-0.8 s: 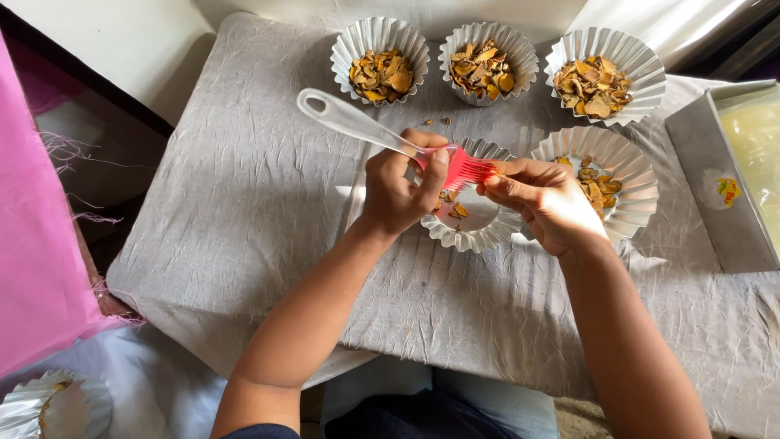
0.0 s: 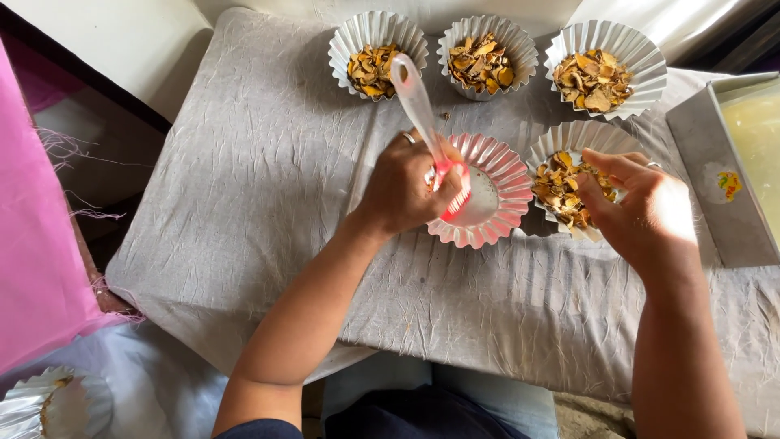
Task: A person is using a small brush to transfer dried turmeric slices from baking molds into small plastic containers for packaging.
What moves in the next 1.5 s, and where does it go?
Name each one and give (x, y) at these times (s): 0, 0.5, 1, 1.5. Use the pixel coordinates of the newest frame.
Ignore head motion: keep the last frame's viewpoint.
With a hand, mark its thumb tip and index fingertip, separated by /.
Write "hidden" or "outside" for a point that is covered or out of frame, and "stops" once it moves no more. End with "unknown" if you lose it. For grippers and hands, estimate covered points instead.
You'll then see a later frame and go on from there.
red silicone brush with clear handle: (428, 129) (365, 119) (354, 120) (353, 122)
left hand: (454, 170)/(447, 178) (411, 121)/(418, 123) (399, 118)/(397, 112) (398, 125)/(397, 121)
right hand: (582, 178)/(583, 154) (437, 217)/(451, 185) (421, 211)/(420, 187) (416, 212)/(421, 206)

